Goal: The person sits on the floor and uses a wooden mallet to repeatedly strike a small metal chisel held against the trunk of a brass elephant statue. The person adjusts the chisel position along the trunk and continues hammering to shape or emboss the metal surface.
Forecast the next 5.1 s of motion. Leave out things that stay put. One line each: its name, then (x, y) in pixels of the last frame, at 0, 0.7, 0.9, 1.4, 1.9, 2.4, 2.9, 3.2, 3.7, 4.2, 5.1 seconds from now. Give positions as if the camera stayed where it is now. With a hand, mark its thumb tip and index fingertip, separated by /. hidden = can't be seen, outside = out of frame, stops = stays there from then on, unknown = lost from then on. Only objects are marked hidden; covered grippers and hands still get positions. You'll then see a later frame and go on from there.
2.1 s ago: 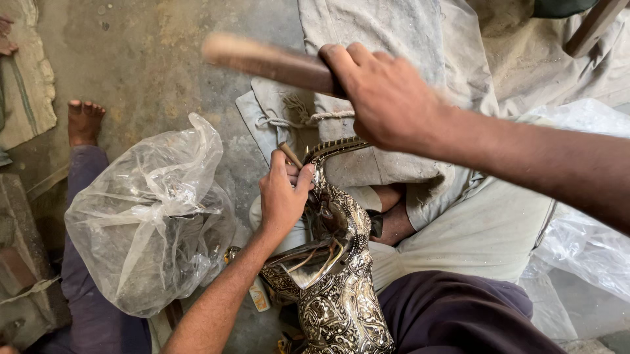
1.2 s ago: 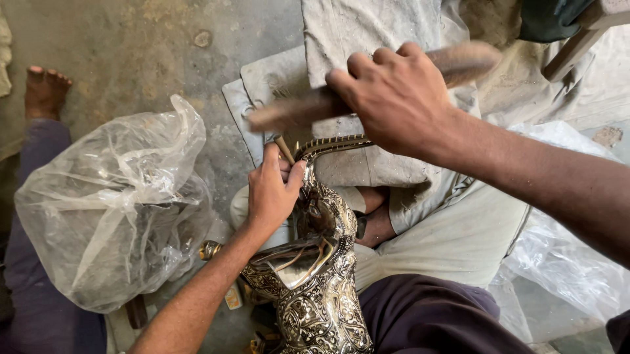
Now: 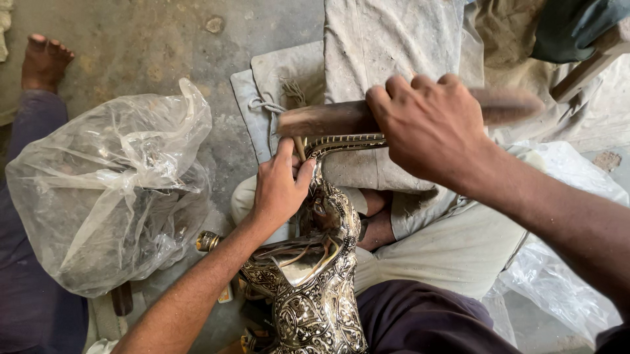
wooden mallet stick: (408, 113) (390, 106) (389, 110) (392, 94) (377, 95) (366, 112) (379, 112) (383, 139) (433, 163) (520, 216) (480, 140)
small metal chisel: (299, 150) (287, 150) (289, 152) (288, 152) (286, 151) (286, 151) (285, 152) (288, 158) (308, 145) (319, 88) hidden
left hand: (312, 161)/(297, 150) (303, 159)/(288, 156) (306, 160)/(291, 157) (306, 159)/(290, 155) (304, 160)/(290, 157) (302, 161)/(289, 155) (298, 165)/(286, 161) (305, 157)/(294, 155) (314, 157)/(310, 141) (333, 108)/(326, 88) (355, 146)/(351, 125)
right hand: (396, 117)/(396, 106) (415, 117)/(395, 85) (411, 114)/(386, 85) (354, 110)/(363, 82) (350, 102)/(353, 84) (355, 111)/(358, 84) (363, 120)/(366, 90) (408, 168)/(420, 132) (448, 192)/(457, 159) (493, 237)/(516, 230) (476, 130)/(474, 115)

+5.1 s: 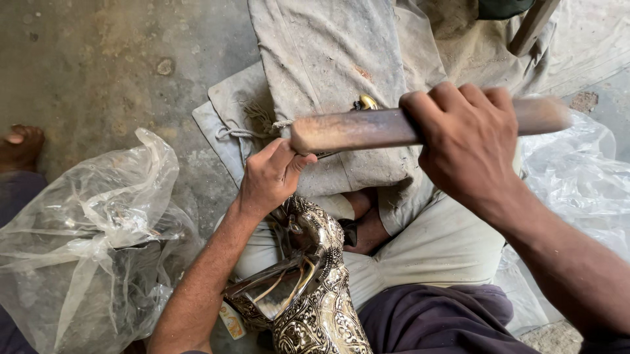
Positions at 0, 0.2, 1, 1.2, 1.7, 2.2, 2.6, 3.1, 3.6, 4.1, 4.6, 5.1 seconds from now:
wooden mallet stick: (428, 125) (423, 122) (415, 127) (417, 136) (419, 150) (415, 135) (412, 144) (428, 147) (405, 145) (413, 160) (415, 143) (387, 120)
small metal chisel: hidden hidden (303, 153) (307, 150) (301, 149) (295, 149) (297, 150) (299, 152) (301, 154) (305, 152) (288, 148) (291, 148)
left hand: (314, 158)/(305, 139) (313, 157)/(304, 144) (310, 159)/(306, 146) (310, 158)/(305, 144) (308, 159)/(313, 140) (305, 156)/(300, 135) (306, 161)/(301, 150) (303, 162)/(305, 144) (303, 160)/(301, 145) (303, 161)/(308, 141) (300, 156)/(291, 137) (302, 159)/(296, 139)
right hand: (423, 116)/(416, 103) (416, 116)/(408, 99) (422, 138)/(419, 108) (433, 138)/(419, 114) (436, 149)/(422, 122) (426, 160)/(424, 110) (417, 133)/(386, 113) (422, 140)/(386, 115) (423, 160)/(408, 115) (423, 161)/(404, 129) (420, 142)/(397, 111) (401, 121)/(377, 91)

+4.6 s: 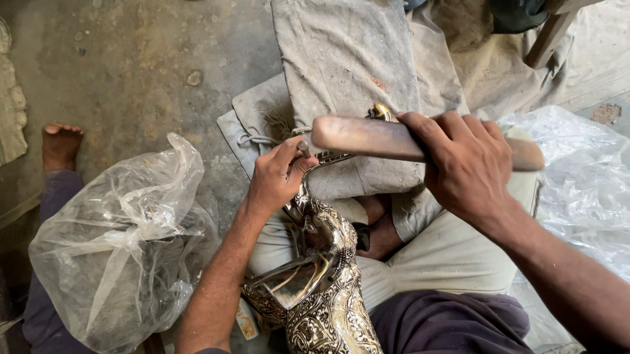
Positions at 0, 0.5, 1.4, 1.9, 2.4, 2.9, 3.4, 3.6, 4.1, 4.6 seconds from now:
wooden mallet stick: (425, 144) (399, 122) (406, 138) (418, 153) (417, 133) (406, 134) (391, 124) (391, 129) (400, 143) (400, 137)
left hand: (316, 157)/(307, 139) (318, 161)/(312, 142) (318, 163)/(313, 147) (312, 162)/(315, 143) (312, 159)/(303, 139) (309, 164)/(300, 148) (312, 165)/(304, 146) (313, 166)/(304, 139) (313, 164)/(309, 141) (304, 161)/(315, 141)
right hand: (431, 143)/(408, 113) (412, 123)/(389, 95) (420, 140)/(403, 114) (429, 153)/(405, 126) (429, 139)/(417, 105) (407, 129)/(375, 110) (402, 144)/(385, 110) (404, 151)/(387, 110) (417, 152)/(392, 122) (414, 149)/(408, 124)

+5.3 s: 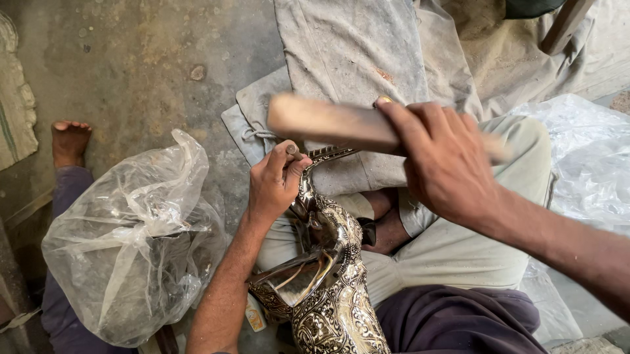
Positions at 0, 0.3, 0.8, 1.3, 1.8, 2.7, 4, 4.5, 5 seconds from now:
wooden mallet stick: (389, 132) (421, 140) (388, 133) (423, 152) (407, 131) (401, 135) (516, 184) (461, 182) (454, 196)
small metal chisel: (294, 153) (297, 153) (301, 151) (297, 152) (293, 153) (296, 156) (266, 179) hidden hidden
cloth-covered block tied with rope: (352, 64) (352, 64) (352, 64) (352, 64) (352, 64) (352, 64) (352, 64) (352, 64) (376, 72)
left hand: (309, 160)/(299, 148) (311, 160)/(298, 147) (313, 159)/(300, 150) (311, 159)/(301, 150) (305, 160)/(294, 143) (306, 164)/(295, 149) (285, 196)/(278, 183) unknown
right hand: (415, 144)/(392, 101) (416, 145)/(382, 114) (414, 147)/(387, 101) (424, 163)/(394, 121) (430, 146)/(411, 97) (409, 135)/(388, 104) (501, 193)/(506, 168) (448, 222)/(473, 177) (396, 187)/(423, 115)

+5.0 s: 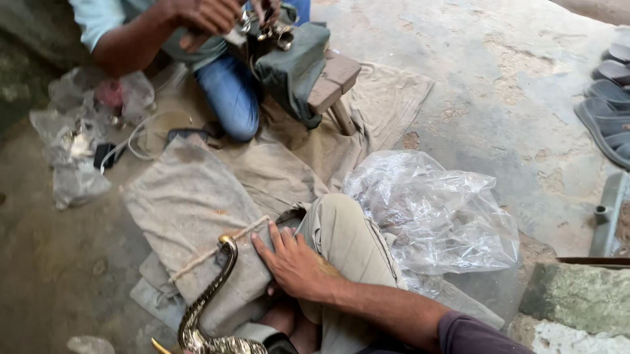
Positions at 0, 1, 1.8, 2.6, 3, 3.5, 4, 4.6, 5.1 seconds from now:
wooden mallet stick: (319, 273) (326, 298) (270, 249) (245, 253) (251, 255) (277, 261) (272, 253) (240, 257) (249, 267)
small metal chisel: hidden (152, 326) (192, 305) (194, 304) (197, 301) (198, 301) (199, 302) (193, 302) (194, 307)
cloth-covered block tied with rope: (207, 221) (172, 241) stops
left hand: (220, 340)/(212, 330) (165, 333)/(158, 326) (202, 311)/(187, 298) (197, 310)/(191, 297) (204, 308)/(194, 295) (198, 308)/(196, 296) (205, 306)/(196, 294) (200, 306)/(195, 295) (199, 312)/(195, 298)
right hand: (270, 294)/(255, 233) (317, 321)/(316, 293) (295, 261)/(274, 237) (271, 260)/(245, 241) (279, 264)/(255, 241) (288, 261)/(266, 243) (291, 255)/(263, 236) (271, 265)/(247, 242) (270, 272)/(251, 249)

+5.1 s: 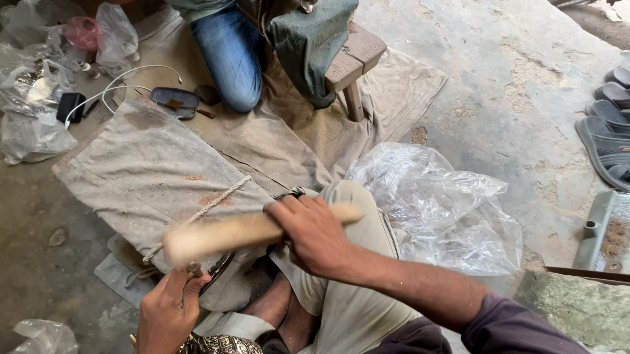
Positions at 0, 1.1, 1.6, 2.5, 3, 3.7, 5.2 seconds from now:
wooden mallet stick: (264, 228) (284, 220) (273, 221) (289, 237) (283, 232) (295, 230) (282, 238)
small metal chisel: (194, 270) (198, 266) (202, 266) (204, 265) (205, 264) (193, 275) hidden
right hand: (285, 236)/(268, 209) (302, 229)/(278, 204) (293, 230)/(270, 206) (298, 247)/(282, 219) (304, 246)/(286, 219) (307, 238)/(283, 212) (292, 247)/(275, 218)

